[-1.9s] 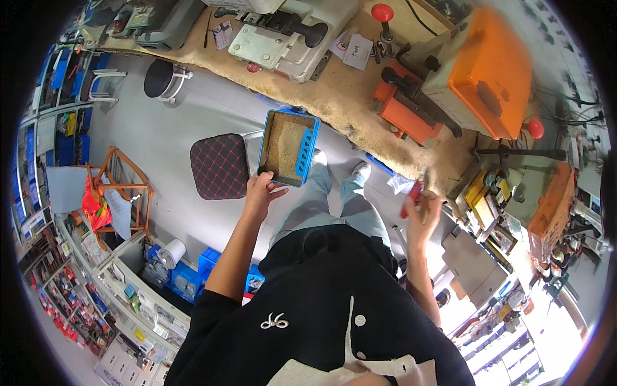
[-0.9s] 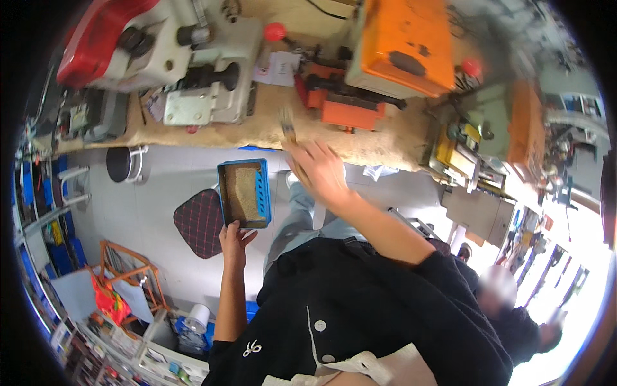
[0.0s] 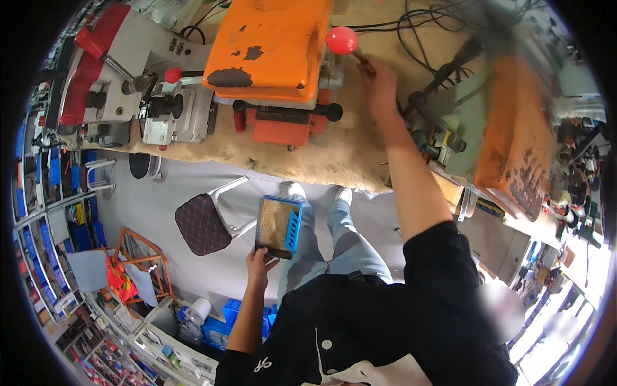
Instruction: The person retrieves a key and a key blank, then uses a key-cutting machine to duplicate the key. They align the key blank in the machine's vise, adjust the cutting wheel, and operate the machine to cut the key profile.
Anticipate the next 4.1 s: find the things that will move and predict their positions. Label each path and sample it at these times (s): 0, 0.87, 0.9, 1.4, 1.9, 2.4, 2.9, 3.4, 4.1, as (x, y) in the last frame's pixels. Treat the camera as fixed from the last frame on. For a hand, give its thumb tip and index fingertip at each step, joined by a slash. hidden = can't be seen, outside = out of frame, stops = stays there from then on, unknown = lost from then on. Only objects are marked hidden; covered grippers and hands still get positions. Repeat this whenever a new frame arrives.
blue plastic tray with shavings: (279, 226) (303, 207) (303, 207) (305, 204) (308, 201) (300, 192) (297, 216) (289, 210) (252, 190)
wooden-handled brush: (362, 62) (359, 109) (365, 114) (375, 130) (386, 99) (357, 151) (404, 202) (394, 147) hidden
left hand: (265, 248)/(267, 245) (286, 221)/(284, 223) (285, 221)/(283, 222) (286, 217)/(286, 218) (293, 216)/(288, 216) (284, 209)/(287, 210) (274, 230)/(274, 222) (263, 228)/(264, 217) (219, 199)/(225, 189)
right hand: (361, 68)/(363, 57) (366, 115)/(364, 104) (376, 118)/(374, 108) (399, 131)/(394, 126) (386, 111)/(388, 97) (351, 173)/(350, 159) (397, 199)/(401, 204) (387, 149)/(394, 152) (407, 98)/(410, 100)

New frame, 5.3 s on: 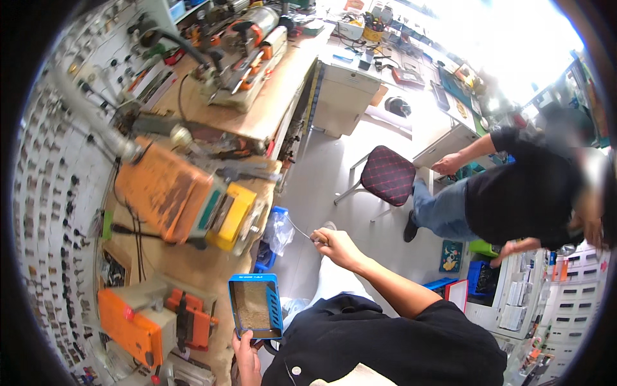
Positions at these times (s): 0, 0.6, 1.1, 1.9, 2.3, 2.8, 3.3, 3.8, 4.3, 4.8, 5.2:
blue plastic tray with shavings: (255, 305) (286, 191) (256, 178) (289, 182) (287, 178) (316, 265) (297, 309) (281, 318) (280, 340) (273, 337) (271, 336)
wooden-handled brush: (324, 233) (381, 105) outside hidden hidden (283, 25) (259, 253) (226, 251) (237, 257) (249, 263) (254, 289)
metal hex key: (300, 230) hidden hidden hidden hidden hidden (264, 268) (244, 275) (231, 280) (222, 283) (218, 309)
left hand: (249, 331)/(241, 320) (280, 221)/(271, 215) (252, 207)/(244, 205) (317, 180)/(309, 191) (319, 188)/(311, 196) (346, 280)/(339, 279) (321, 320)/(321, 317) (299, 334)/(299, 330) (296, 357)/(297, 352) (288, 355)/(288, 349) (286, 354)/(287, 349)
right hand: (316, 245)/(313, 239) (364, 98)/(354, 91) outside (185, 30)/(187, 33) (182, 12)/(185, 14) outside/(235, 10) (270, 241)/(261, 243) (233, 248)/(231, 247) (217, 247)/(214, 244) (221, 271)/(224, 270) (218, 284)/(223, 289)

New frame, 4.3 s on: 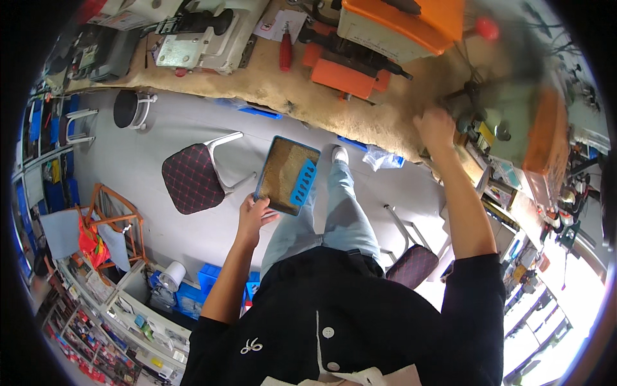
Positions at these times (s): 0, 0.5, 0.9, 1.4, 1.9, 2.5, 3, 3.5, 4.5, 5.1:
blue plastic tray with shavings: (288, 175) (294, 166) (294, 163) (312, 170) (335, 167) (348, 170) (349, 170) (342, 167) (361, 165) (350, 160)
wooden-handled brush: (405, 139) (397, 151) (376, 160) (444, 54) (430, 82) hidden hidden (417, 128) (423, 113) (418, 85)
metal hex key: (407, 145) (383, 115) (351, 104) stops
left hand: (266, 198)/(267, 194) (270, 188)/(272, 184) (272, 185)/(274, 182) (290, 184)/(286, 182) (316, 179)/(309, 178) (329, 182)/(325, 181) (336, 181)/(327, 176) (326, 181)/(320, 179) (377, 185)/(372, 183) (342, 195)/(328, 184)
right hand: (421, 119)/(425, 116) (388, 111)/(388, 115) (384, 112)/(375, 116) (441, 54)/(442, 51) (429, 91)/(429, 81) (435, 89)/(434, 80) (423, 125)/(430, 118) (418, 138)/(422, 130) (426, 130)/(427, 119) (415, 99)/(414, 88)

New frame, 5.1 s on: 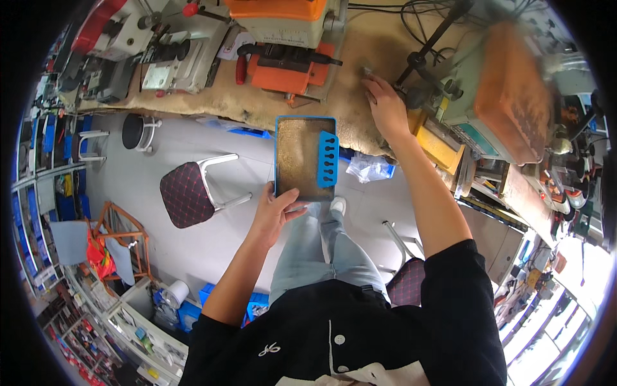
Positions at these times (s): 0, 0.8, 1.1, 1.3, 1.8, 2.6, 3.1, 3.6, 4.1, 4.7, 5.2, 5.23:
blue plastic tray with shavings: (306, 158) (336, 163) (336, 159) (333, 159) (332, 162) (330, 164) (338, 158) (357, 102) (354, 110) stops
wooden-handled brush: (370, 77) (366, 107) (357, 132) (356, 147) (364, 100) (354, 158) (380, 64) (364, 110) (371, 91) (347, 65) hidden hidden
left hand: (296, 192)/(288, 185) (365, 170)/(350, 176) (367, 162)/(346, 175) (365, 166)/(347, 174) (359, 167)/(346, 176) (359, 176)/(343, 180) (321, 177)/(318, 172) (330, 113)/(329, 113) (301, 161)/(293, 153) (274, 200)/(272, 191) (372, 208)/(370, 202) (386, 210)/(383, 204)
right hand: (370, 92)/(368, 81) (374, 126)/(370, 115) (366, 150)/(363, 137) (365, 162)/(360, 149) (372, 122)/(369, 108) (365, 174)/(360, 161) (381, 94)/(379, 86) (355, 142)/(354, 127) (370, 124)/(366, 109) (349, 89)/(341, 72) (439, 262)/(449, 251) (451, 272)/(460, 264)

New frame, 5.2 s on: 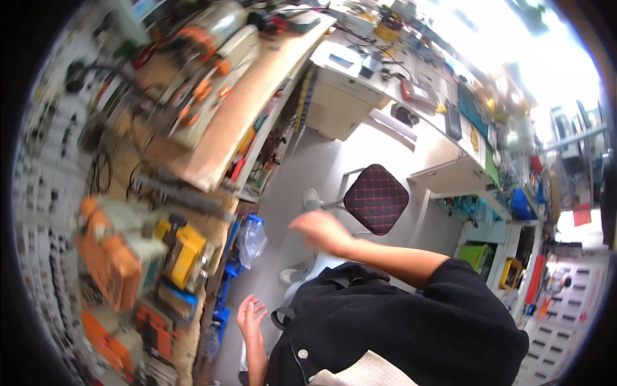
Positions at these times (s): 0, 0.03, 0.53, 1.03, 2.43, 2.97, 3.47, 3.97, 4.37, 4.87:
car key with key ring: hidden hidden (392, 79) hidden (362, 132) (375, 157) (425, 242) (463, 330) (472, 341) (505, 284)
black remote key fob: hidden hidden (401, 77) hidden (391, 85) (409, 117) hidden hidden hidden hidden
left hand: (249, 301)/(249, 295) (249, 292)/(249, 286) (296, 179)/(282, 169) (297, 157)/(285, 149) (371, 78)/(376, 85) (391, 108)/(396, 116) (467, 221)/(471, 231) (497, 320)/(498, 329) (498, 335)/(493, 345) (530, 286)/(529, 293)
right hand: (309, 238)/(295, 229) (329, 216)/(318, 205) (386, 82)/(390, 83) (378, 79)/(388, 80) (378, 93)/(382, 86) (394, 131)/(401, 120) (448, 252)/(472, 245) (474, 346)/(488, 348) (482, 348)/(488, 354) (511, 329)/(513, 331)

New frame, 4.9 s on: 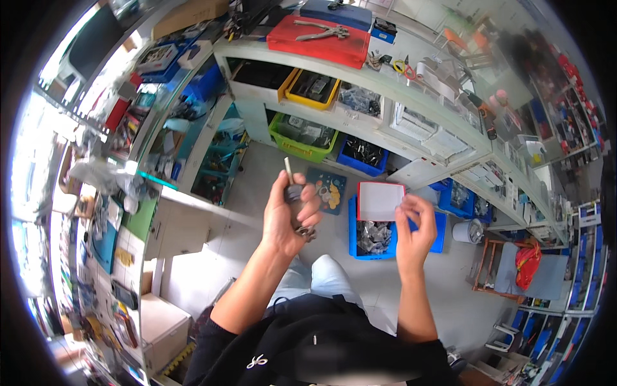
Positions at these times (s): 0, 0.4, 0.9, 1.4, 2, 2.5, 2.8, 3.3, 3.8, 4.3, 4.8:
car key with key ring: (294, 195) (240, 161) (260, 129) (287, 114) (296, 109) (298, 111) (299, 111) (333, 91) (277, 142) (246, 340) (250, 384)
metal key blank: hidden hidden hidden hidden hidden hidden (369, 73) (373, 79) (281, 118) (238, 326) (234, 373)
left hand: (283, 172)/(300, 180) (230, 145)/(242, 150) (250, 118)/(263, 119) (279, 106)/(292, 108) (287, 102)/(300, 104) unknown
right hand: (399, 209)/(408, 199) (390, 78)/(391, 73) (385, 70)/(381, 65) (389, 72)/(385, 63) (370, 76)/(370, 65) (375, 81)/(375, 73) (374, 79)/(377, 76) (373, 76)/(368, 80) (287, 118)/(284, 124) (244, 327)/(241, 327) (226, 371)/(231, 374)

